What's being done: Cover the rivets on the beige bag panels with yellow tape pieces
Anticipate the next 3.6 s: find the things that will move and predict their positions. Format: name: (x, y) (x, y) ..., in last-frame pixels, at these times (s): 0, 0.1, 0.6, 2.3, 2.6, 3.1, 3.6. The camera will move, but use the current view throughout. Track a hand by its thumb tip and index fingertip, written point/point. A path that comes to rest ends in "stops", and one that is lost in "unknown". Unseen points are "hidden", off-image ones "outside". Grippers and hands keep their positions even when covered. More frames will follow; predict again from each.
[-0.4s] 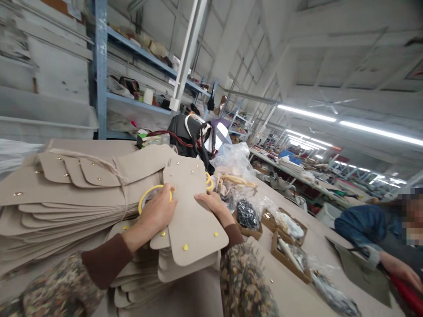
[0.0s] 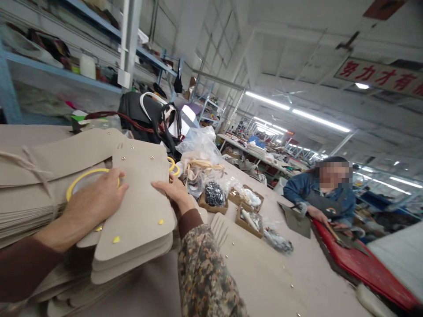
yellow tape roll: (91, 188) (83, 186) (91, 190) (92, 169) (95, 173) (46, 169) (19, 185)
stack of beige panels with taped rivets: (135, 204) (126, 205) (132, 212) (121, 202) (126, 206) (119, 200) (119, 201)
left hand: (124, 183)/(119, 178) (122, 184)/(117, 178) (121, 185)/(120, 181) (123, 174)/(119, 165) (117, 175)/(122, 170) (73, 183)/(87, 170) (48, 205)/(61, 195)
right hand: (149, 185)/(161, 174) (147, 186)/(167, 170) outside/(100, 267) (156, 209)/(161, 195) (158, 209)/(163, 196) (118, 205)/(124, 190) (118, 205)/(124, 191)

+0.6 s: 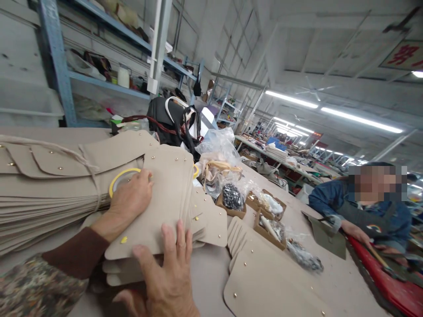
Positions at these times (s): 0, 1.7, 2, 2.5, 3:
yellow tape roll: (127, 184) (129, 166) (130, 169) (97, 165) (79, 176)
stack of beige panels with taped rivets: (159, 207) (149, 197) (154, 201) (148, 195) (148, 196)
left hand: (150, 182)/(149, 177) (152, 171)/(149, 164) (147, 172)/(151, 168) (115, 177)/(125, 167) (97, 194)/(106, 186)
right hand: (115, 298)/(134, 253) (180, 207)/(184, 194) (181, 207)/(186, 195) (147, 199)/(152, 186) (147, 200)/(152, 187)

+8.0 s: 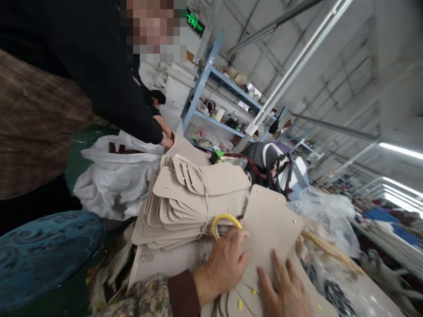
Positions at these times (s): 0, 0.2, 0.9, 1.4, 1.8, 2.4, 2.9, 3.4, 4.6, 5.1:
yellow tape roll: (227, 230) (225, 231) (225, 233) (226, 234) (226, 234) (230, 236) (246, 212) (247, 195) hidden hidden
stack of beige panels with taped rivets: (264, 251) (251, 269) (242, 280) (240, 277) (242, 274) (255, 274) (272, 235) (269, 220) (248, 210) (248, 210)
left hand: (241, 257)/(247, 239) (243, 260)/(246, 239) (246, 257)/(243, 235) (247, 256)/(242, 234) (246, 257)/(244, 235) (252, 256)/(252, 237) (267, 230)/(264, 211) (268, 205)/(261, 197) (249, 206)/(230, 185) unknown
right hand: (262, 273)/(264, 249) (270, 270)/(276, 251) (326, 303)/(321, 291) outside unknown

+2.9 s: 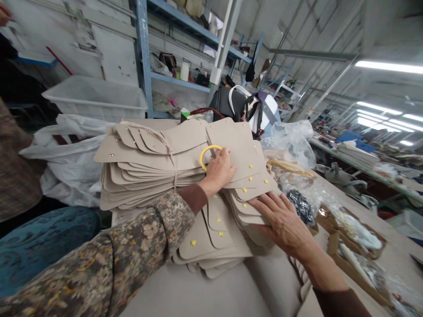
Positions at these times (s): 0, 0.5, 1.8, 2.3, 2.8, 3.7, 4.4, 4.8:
yellow tape roll: (213, 158) (216, 145) hidden hidden (279, 286) (286, 287) (281, 282) (281, 281)
stack of beige panels with taped rivets: (241, 172) (239, 161) (220, 158) stops
stack of beige panels with bare rivets: (305, 286) (305, 286) (305, 286) (305, 286) (305, 286) outside (314, 310) (310, 313)
left hand: (234, 168)/(229, 153) (235, 148)/(229, 143) (194, 145)/(173, 131) unknown
right hand: (256, 220)/(249, 203) (239, 199)/(236, 184) unknown

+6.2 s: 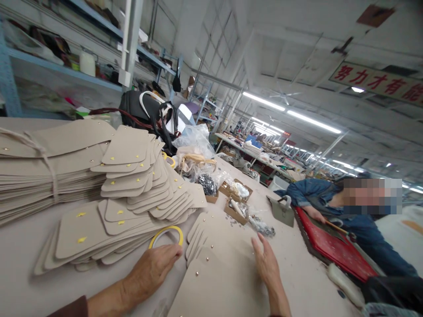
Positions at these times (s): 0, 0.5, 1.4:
yellow tape roll: (167, 240) (179, 237) (184, 235)
stack of beige panels with bare rivets: (221, 273) (234, 295) (227, 302)
left hand: (176, 255)/(180, 261) (193, 240)/(196, 244) (198, 241)/(199, 244)
right hand: (254, 241)/(257, 235) (283, 289)/(280, 277) (283, 288)/(277, 275)

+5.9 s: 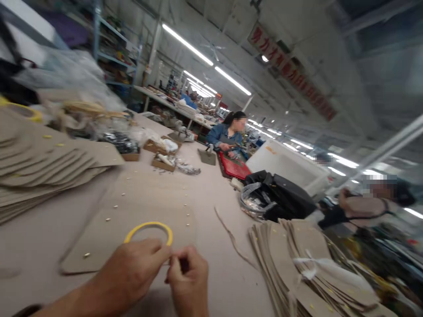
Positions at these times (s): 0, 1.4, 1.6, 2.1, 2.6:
small yellow tape piece: hidden (185, 254) (184, 253) (179, 260) (172, 268)
left hand: (154, 261)/(158, 273) (159, 258)/(157, 262) (159, 259)/(158, 262) (152, 258)/(158, 262) (161, 245)/(172, 236)
right hand: (170, 259)/(166, 268) (189, 251)/(193, 256) (185, 255)/(185, 261) (185, 253)/(184, 263) (180, 246)/(177, 245)

